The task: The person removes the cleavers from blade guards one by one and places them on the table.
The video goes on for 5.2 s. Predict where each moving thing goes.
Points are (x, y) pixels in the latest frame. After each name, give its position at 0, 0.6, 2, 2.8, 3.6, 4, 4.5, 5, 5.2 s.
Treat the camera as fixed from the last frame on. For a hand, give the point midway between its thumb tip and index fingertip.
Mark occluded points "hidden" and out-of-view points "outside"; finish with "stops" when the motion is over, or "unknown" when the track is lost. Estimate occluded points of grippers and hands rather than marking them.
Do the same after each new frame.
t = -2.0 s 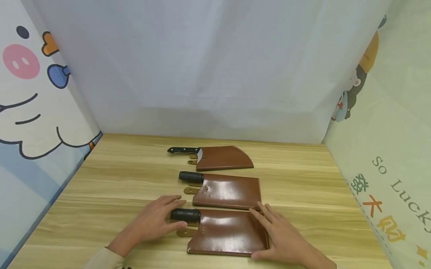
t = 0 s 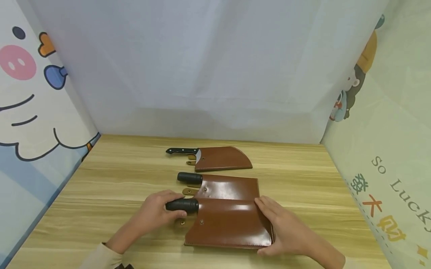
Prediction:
black-bladed cleaver: (184, 205) (183, 200) (189, 206) (186, 210) (183, 210) (182, 211) (180, 212) (176, 212) (174, 211)
rectangular brown leather blade guard: (229, 223) (230, 217) (234, 219) hidden (248, 216) (251, 217) (255, 217) (260, 218) (262, 218)
left hand: (185, 201) (184, 196) (176, 198) (166, 197) (160, 195) (158, 195) (153, 196) (148, 196) (146, 196)

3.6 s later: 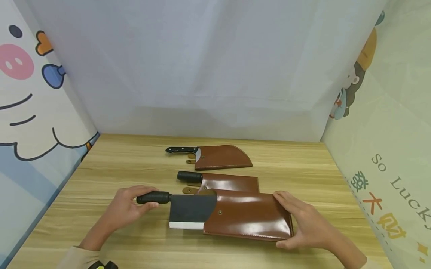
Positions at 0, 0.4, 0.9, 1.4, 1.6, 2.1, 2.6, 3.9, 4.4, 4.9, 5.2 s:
black-bladed cleaver: (183, 209) (182, 211) (180, 211) (177, 212) (175, 211) (169, 212) (167, 221) (169, 229) stops
rectangular brown leather blade guard: (249, 214) (251, 216) (256, 216) (260, 217) (262, 216) (271, 220) (275, 228) (270, 239) stops
left hand: (160, 194) (158, 195) (154, 196) (148, 196) (146, 195) (138, 197) (137, 203) (142, 213) (143, 208) (155, 185) (170, 173)
right hand: (268, 213) (271, 214) (274, 214) (278, 215) (281, 216) (289, 219) (292, 225) (286, 234) (284, 230) (276, 207) (267, 192)

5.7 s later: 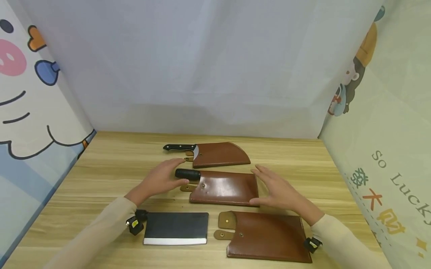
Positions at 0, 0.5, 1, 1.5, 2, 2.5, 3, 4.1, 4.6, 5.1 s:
rectangular brown leather blade guard: (226, 188) (226, 188) (227, 189) (229, 190) (230, 189) (230, 184) (229, 185) hidden (235, 186) (237, 186)
left hand: (186, 168) (191, 171) (192, 172) (192, 174) (193, 173) (192, 168) (189, 168) (179, 169) (174, 169) (172, 171)

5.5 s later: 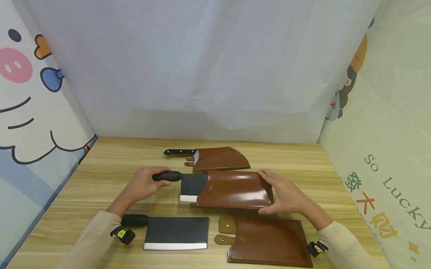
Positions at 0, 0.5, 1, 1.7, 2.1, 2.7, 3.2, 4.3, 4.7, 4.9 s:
black-bladed cleaver: (189, 184) (187, 184) (184, 184) (181, 184) (179, 183) (173, 183) (171, 189) (172, 194) stops
rectangular brown leather blade guard: (236, 189) (240, 188) (245, 188) (249, 189) (253, 189) (262, 187) (265, 190) (262, 193) stops
left hand: (171, 174) (167, 172) (161, 172) (155, 171) (152, 171) (143, 171) (143, 176) (146, 182) stops
right hand: (254, 187) (257, 187) (262, 188) (266, 188) (270, 189) (278, 187) (281, 189) (275, 189) (274, 191) (273, 192)

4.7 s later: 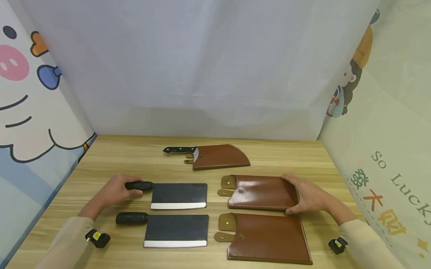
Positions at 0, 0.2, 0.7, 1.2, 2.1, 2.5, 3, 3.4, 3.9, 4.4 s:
left hand: (146, 184) (146, 184) (147, 183) (153, 158) (175, 146) (179, 148) stops
right hand: (276, 189) (276, 191) (276, 189) (270, 165) (239, 153) (234, 155) (230, 157) (233, 156) (235, 158) (240, 162)

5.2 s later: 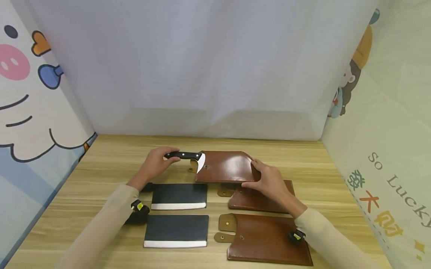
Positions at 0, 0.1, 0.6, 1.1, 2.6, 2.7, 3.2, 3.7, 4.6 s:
silver cleaver with riveted handle: (189, 155) (189, 156) (195, 159) (195, 159) (188, 160) (188, 160) (184, 161) (180, 160) (175, 159)
curved brown leather blade guard: (227, 167) (228, 166) (229, 166) (233, 165) (241, 164) (241, 165) (244, 166) (247, 164) (256, 156)
left hand: (179, 154) (179, 154) (175, 154) (170, 153) (157, 152) (156, 152) (150, 153) (144, 152) (140, 150)
right hand: (242, 170) (243, 170) (244, 170) (248, 169) (256, 168) (257, 168) (258, 170) (263, 169) (270, 159)

